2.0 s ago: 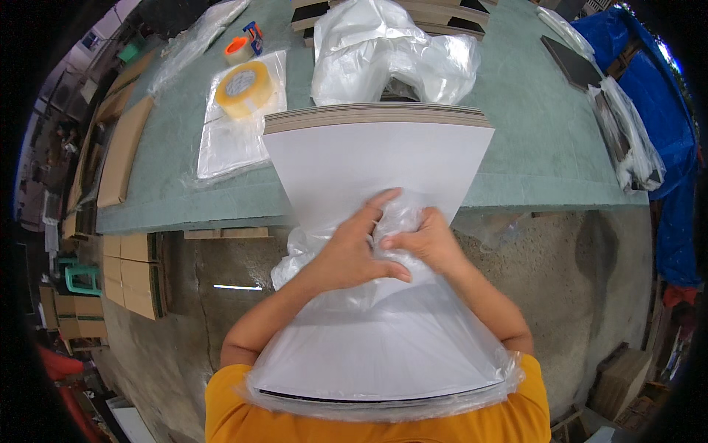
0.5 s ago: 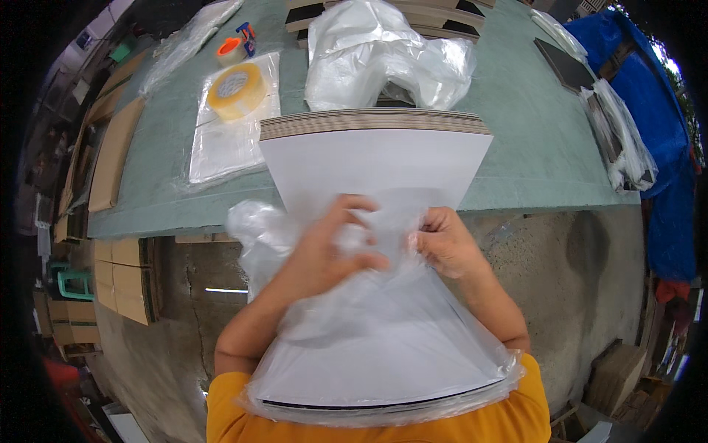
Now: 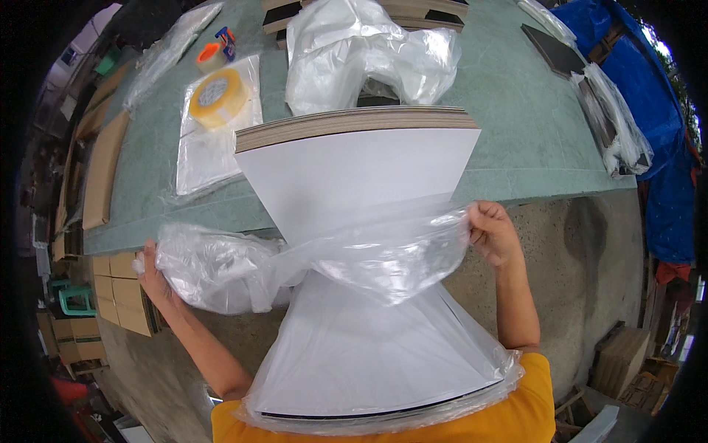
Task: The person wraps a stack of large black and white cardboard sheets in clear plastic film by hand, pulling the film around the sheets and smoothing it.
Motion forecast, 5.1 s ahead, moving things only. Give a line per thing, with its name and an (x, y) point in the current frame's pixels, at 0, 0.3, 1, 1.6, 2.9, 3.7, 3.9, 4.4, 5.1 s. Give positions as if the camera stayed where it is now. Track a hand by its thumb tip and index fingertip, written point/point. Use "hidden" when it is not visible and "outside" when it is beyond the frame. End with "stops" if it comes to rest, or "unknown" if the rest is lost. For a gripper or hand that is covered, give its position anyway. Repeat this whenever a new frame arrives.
bunch of clear plastic bags: (293, 260) (284, 245) (279, 206) (311, 297) (287, 230) (257, 290) (293, 273) (315, 250) (315, 240)
black and white cardboard sheet: (363, 188) (363, 188) (363, 188) (363, 188) (344, 232) (369, 353) stops
left hand: (150, 243)/(157, 241) (367, 251)/(360, 240) (371, 263)/(361, 253) (287, 345)/(318, 323) (227, 221)/(239, 167) (290, 302)/(288, 284) (360, 332)/(356, 325) (265, 159)/(280, 182) (393, 272)/(376, 272)
right hand: (472, 211)/(466, 217) (392, 233)/(396, 242) (378, 283)/(374, 228) (419, 312)/(422, 293) (506, 194)/(509, 149) (466, 255)/(457, 255) (403, 343)/(379, 336) (397, 281)/(395, 276) (388, 240)/(390, 250)

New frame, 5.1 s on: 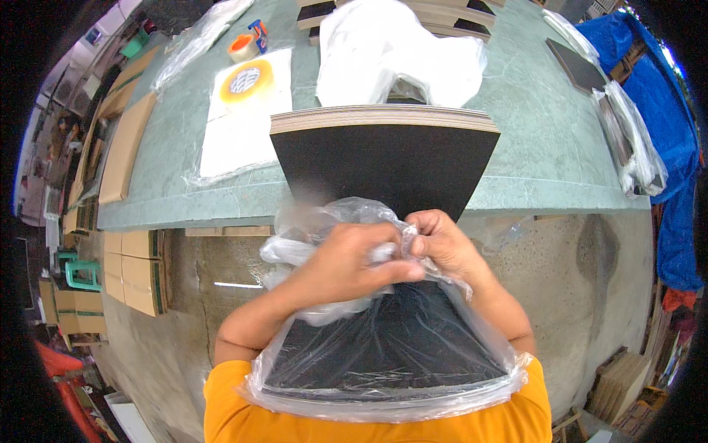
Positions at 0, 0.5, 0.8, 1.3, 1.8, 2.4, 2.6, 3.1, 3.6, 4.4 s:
bunch of clear plastic bags: (337, 227) (306, 271) (359, 269) (334, 236) (404, 283) (365, 275) (370, 246) (294, 217) (314, 212) (255, 260)
black and white cardboard sheet: (385, 177) (385, 177) (385, 177) (385, 177) (385, 177) (385, 177) (385, 177) (385, 177) (380, 212) (388, 339)
left hand: (411, 264)/(394, 263) (340, 253)/(328, 242) (359, 249)/(350, 244) (392, 292)/(398, 272) (363, 237)/(360, 243) (343, 271)/(346, 265) (319, 277)/(317, 270) (227, 179)/(220, 165) (268, 199)/(266, 155) (303, 323)/(315, 312)
right hand: (408, 233)/(409, 244) (433, 204)/(415, 221) (406, 216)/(403, 230) (484, 232)/(485, 146) (470, 316)/(444, 315) (460, 313)/(467, 310) (478, 252)/(479, 250) (480, 207)/(468, 189) (521, 211)/(517, 181) (494, 305)/(467, 299)

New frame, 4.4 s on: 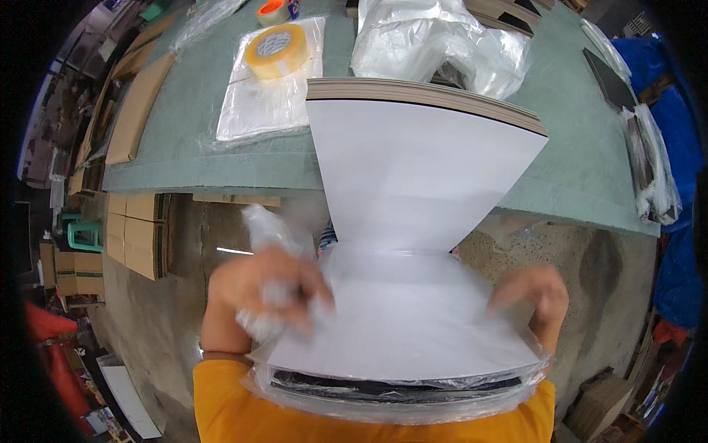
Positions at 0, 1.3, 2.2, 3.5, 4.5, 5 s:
bunch of clear plastic bags: (271, 238) (415, 231) (384, 226) (412, 257) (372, 181) (310, 228)
black and white cardboard sheet: (415, 172) (415, 172) (415, 172) (415, 172) (415, 191) (397, 294)
left hand: (319, 312)/(333, 300) (387, 179)/(396, 155) (237, 188)/(238, 184) (364, 321)/(363, 315) (270, 167)/(309, 106) (329, 243)/(335, 241)
right hand: (516, 310)/(489, 300) (465, 270)/(466, 250) (554, 225)/(551, 220) (492, 242)/(489, 215) (546, 204)/(547, 162) (455, 255)/(454, 253)

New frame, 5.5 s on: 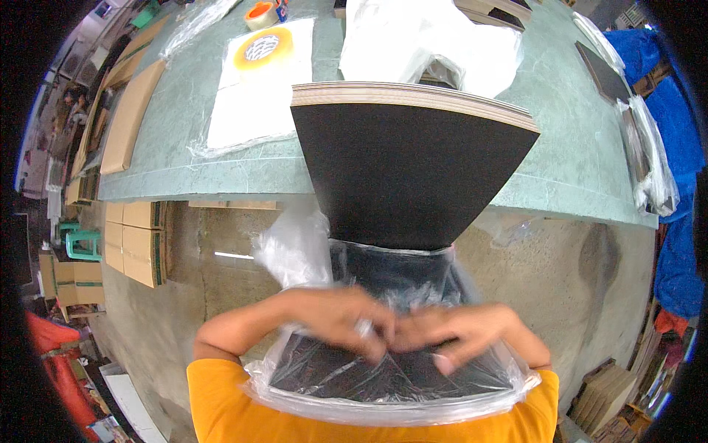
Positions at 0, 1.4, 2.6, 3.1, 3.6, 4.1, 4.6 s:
bunch of clear plastic bags: (297, 249) (363, 203) (375, 192) (389, 248) (433, 316) (400, 221) (377, 239)
left hand: (377, 359)/(383, 344) (258, 143)/(258, 128) (337, 176)/(308, 144) (387, 164)/(388, 173) (400, 257)/(377, 279) (333, 222)/(329, 211) (345, 278)/(341, 269)
right hand: (447, 371)/(401, 350) (499, 225)/(493, 223) (448, 236)/(445, 239) (435, 322)/(422, 313) (524, 385)/(479, 383) (492, 264)/(496, 257) (520, 218)/(520, 200)

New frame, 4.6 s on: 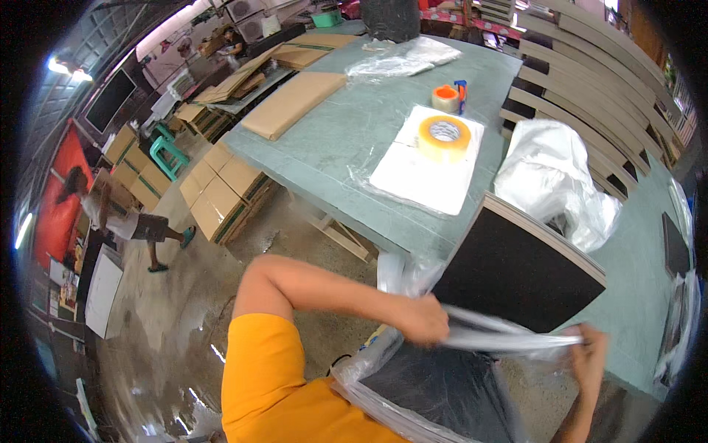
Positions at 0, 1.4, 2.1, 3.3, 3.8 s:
bunch of clear plastic bags: (465, 321) (374, 319) (396, 289) (478, 313) (473, 302)
black and white cardboard sheet: (514, 271) (466, 369) (437, 390) stops
left hand: (423, 338)/(423, 331) (419, 316)/(419, 312) (489, 331)/(489, 319) (452, 270)/(454, 269) (457, 265)/(455, 264)
right hand: (566, 345)/(571, 334) (494, 364)/(495, 362) (475, 355)/(471, 352) (537, 327)/(535, 322) (543, 309)/(515, 316)

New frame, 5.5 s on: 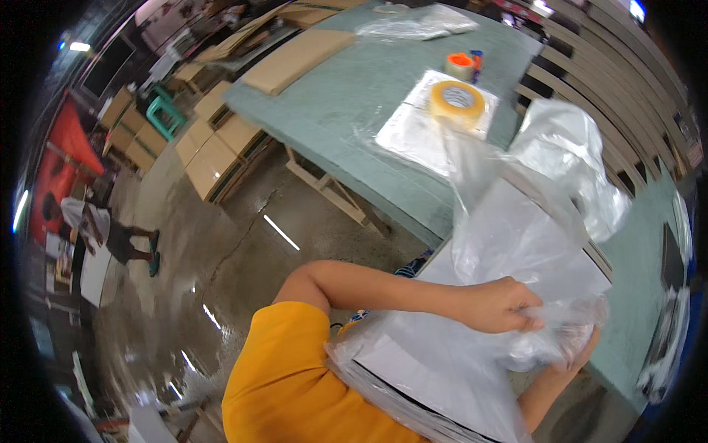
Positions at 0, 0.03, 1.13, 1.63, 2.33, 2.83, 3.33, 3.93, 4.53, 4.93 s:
bunch of clear plastic bags: (520, 260) (522, 257) (470, 285) (480, 224) (406, 255) (426, 259) (490, 294) (511, 282) (500, 318) (491, 311)
black and white cardboard sheet: (514, 244) (514, 244) (514, 244) (517, 273) (435, 366) stops
left hand: (543, 322)/(536, 316) (542, 319)/(534, 315) (429, 322)/(421, 309) (450, 201)/(502, 183) (402, 275)/(406, 267) (454, 319)/(453, 314) (498, 284)/(513, 251) (501, 304)/(495, 288) (531, 312)/(519, 304) (510, 293)/(513, 255)
right hand: (568, 328)/(564, 305) (570, 328)/(565, 306) (592, 329)/(603, 314) (585, 336)/(607, 300) (517, 342)/(514, 340) (456, 341)/(455, 329) (498, 327)/(502, 303) (524, 305)/(521, 313) (545, 291)/(533, 289) (537, 313)/(542, 291)

